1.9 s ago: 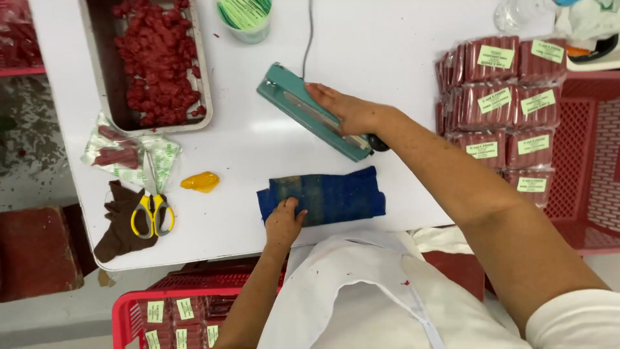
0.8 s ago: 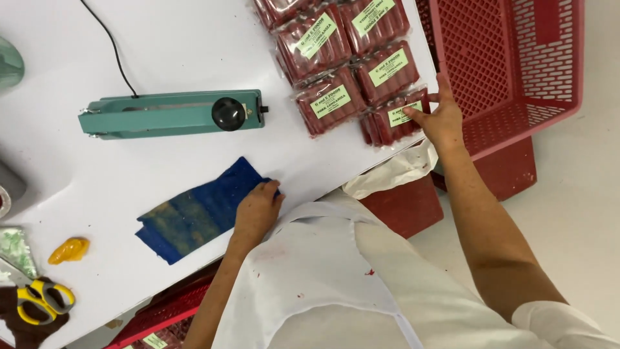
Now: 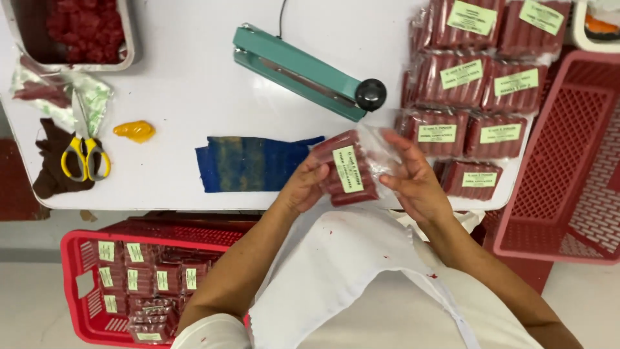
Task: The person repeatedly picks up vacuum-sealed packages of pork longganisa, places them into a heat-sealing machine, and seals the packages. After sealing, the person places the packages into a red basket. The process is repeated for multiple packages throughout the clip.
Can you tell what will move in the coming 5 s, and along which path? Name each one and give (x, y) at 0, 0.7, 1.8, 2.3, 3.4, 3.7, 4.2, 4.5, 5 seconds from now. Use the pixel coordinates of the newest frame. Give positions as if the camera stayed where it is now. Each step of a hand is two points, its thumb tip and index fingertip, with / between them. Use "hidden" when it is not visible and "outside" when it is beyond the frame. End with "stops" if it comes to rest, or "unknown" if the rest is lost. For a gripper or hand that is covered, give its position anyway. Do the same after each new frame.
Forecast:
pork longganisa package: (350, 169) (297, 95) (297, 95) (298, 95) (255, 139) (193, 100) stops
pork longganisa package: (474, 180) (474, 180) (474, 180) (474, 180) (474, 180) (474, 180) (466, 187) (382, 175) (325, 146)
left hand: (328, 165)/(343, 140) (289, 101)/(287, 89) (286, 103)/(284, 96) (286, 102)/(284, 95) (236, 127)/(251, 123) (185, 93)/(162, 95) (368, 201)/(373, 185) (372, 177)/(381, 154) (318, 137)/(315, 128)
right hand: (377, 178)/(388, 134) (337, 66)/(337, 31) (364, 83)/(343, 48) (365, 85)/(343, 49) (311, 182)/(305, 156) (449, 204)/(447, 199) (468, 189)/(480, 194) (402, 239)/(400, 201) (382, 137)/(397, 84)

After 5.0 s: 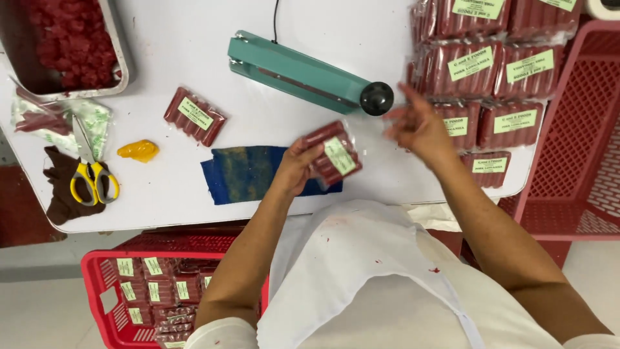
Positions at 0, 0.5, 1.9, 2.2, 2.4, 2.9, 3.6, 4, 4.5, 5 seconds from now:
pork longganisa package: (332, 153) (301, 105) (302, 103) (294, 128) (268, 157) (187, 134) (187, 107) stops
pork longganisa package: (486, 169) (486, 169) (486, 169) (486, 169) (486, 169) (486, 169) (473, 176) (391, 189) (330, 151) (302, 97)
left hand: (324, 144)/(320, 135) (285, 104)/(281, 99) (287, 106)/(287, 92) (281, 134)/(283, 110) (261, 159)/(262, 139) (177, 125)/(171, 123) (304, 160)/(293, 148) (375, 171)/(395, 156) (320, 142)/(320, 130) (285, 102)/(284, 91)
right hand: (391, 140)/(403, 83) (358, 69)/(353, 25) unknown

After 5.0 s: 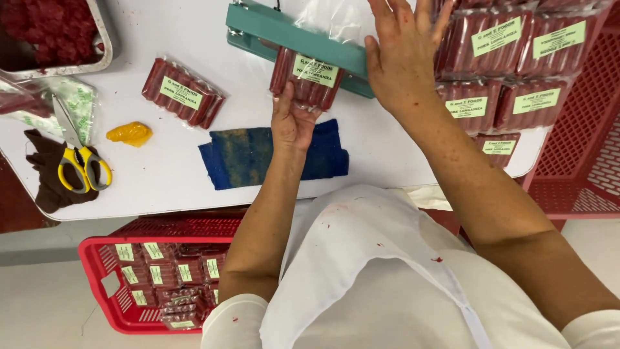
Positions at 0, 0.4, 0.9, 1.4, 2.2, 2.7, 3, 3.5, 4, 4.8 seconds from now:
teal heat sealer: (304, 46) (302, 43) (300, 39) (299, 40) (316, 42) stops
pork longganisa package: (308, 78) (305, 79) (304, 81) (303, 78) (247, 148) (161, 96) (169, 96) stops
pork longganisa package: (496, 149) (496, 149) (496, 149) (496, 149) (496, 149) (496, 149) (498, 163) (381, 158) (330, 89) (354, 120)
left hand: (291, 84)/(289, 70) (287, 82)/(286, 67) (286, 81)/(287, 69) (283, 83)/(289, 69) (222, 140)/(231, 113) (149, 92)/(114, 102) (248, 133)/(229, 124) (352, 159)/(350, 135) (317, 90)/(309, 81) (340, 114)/(338, 102)
right hand: (376, 38)/outside (385, 51)/(363, 12) (380, 53)/(359, 6) (387, 51)/(360, 12) (289, 184)/(280, 142) (499, 161)/(533, 148) (492, 159)/(515, 152) (452, 181)/(446, 144) (415, 42)/(418, 12) (412, 113)/(422, 80)

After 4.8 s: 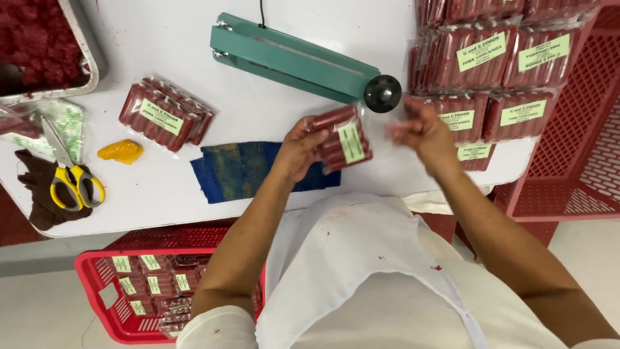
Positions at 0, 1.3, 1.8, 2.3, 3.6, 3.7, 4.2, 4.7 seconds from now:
teal heat sealer: (300, 62) (291, 56) (289, 61) hidden (298, 76) stops
pork longganisa package: (341, 139) (288, 97) (290, 96) (285, 142) (255, 238) (253, 240) (251, 222) (244, 207)
left hand: (326, 134)/(325, 121) (267, 101)/(264, 90) (269, 102)/(276, 86) (274, 156)/(274, 119) (258, 235)/(244, 208) (258, 236)/(243, 209) (243, 236)/(236, 205) (235, 219)/(225, 192)
right hand: (398, 131)/(407, 98) (369, 59)/(348, 24) (370, 62)/(345, 32) unknown

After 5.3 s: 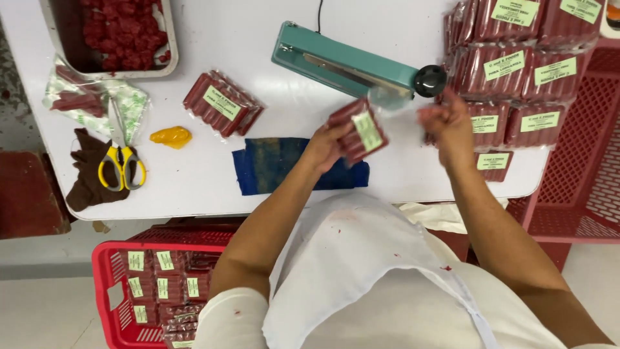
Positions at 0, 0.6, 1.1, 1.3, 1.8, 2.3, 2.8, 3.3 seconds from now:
teal heat sealer: (353, 64) (341, 59) (339, 61) (339, 58) (340, 59) (360, 64) stops
pork longganisa package: (359, 131) (342, 92) (343, 93) (343, 92) (342, 92) (294, 150) (206, 105) (203, 98)
left hand: (352, 124)/(354, 111) (330, 95)/(334, 84) (329, 93)/(335, 84) (329, 94)/(335, 85) (331, 95)/(334, 85) (282, 148)/(287, 129) (197, 98)/(165, 101) (242, 127)/(220, 117)
right hand: (424, 116)/(445, 85) (415, 56)/(410, 15) (414, 69)/(403, 33) (413, 70)/(402, 35) (414, 50)/(409, 30) (309, 158)/(304, 118) (446, 194)/(445, 185) (485, 165)/(507, 164)

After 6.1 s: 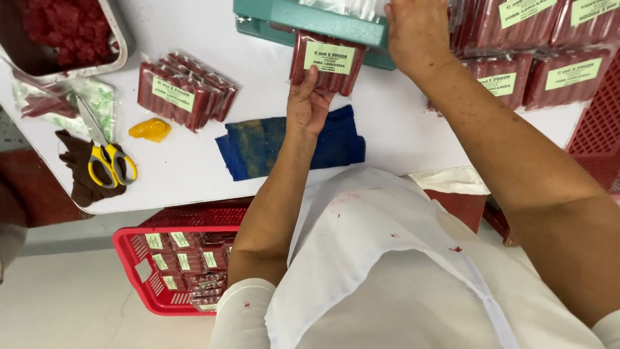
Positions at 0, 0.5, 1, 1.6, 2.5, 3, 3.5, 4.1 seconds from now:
teal heat sealer: (316, 23) (337, 30) stops
pork longganisa package: (209, 72) (209, 72) (209, 72) (200, 147) (186, 258) hidden hidden hidden
pork longganisa package: (199, 77) (199, 77) (199, 77) (195, 153) (190, 266) hidden hidden hidden
pork longganisa package: (186, 80) (186, 80) (186, 80) (190, 155) (197, 267) hidden hidden hidden
pork longganisa package: (171, 95) (171, 95) (171, 95) (180, 172) (194, 290) hidden hidden hidden
pork longganisa package: (327, 63) (266, 141) (181, 137) (187, 104) (213, 300) (227, 289) (206, 240) (208, 238)
left hand: (315, 72)/(313, 56) (249, 143)/(260, 121) (156, 141)/(151, 127) (168, 102)/(174, 85) (213, 314)/(177, 301) (235, 293)/(233, 276) (204, 251)/(214, 237) (210, 220)/(212, 215)
right hand: (415, 20)/(393, 4) (283, 164)/(272, 117) (261, 184)/(243, 158) (152, 82)/(172, 86) (213, 303)/(164, 270) (231, 301)/(197, 285) (215, 270)/(200, 278) (279, 229)/(266, 226)

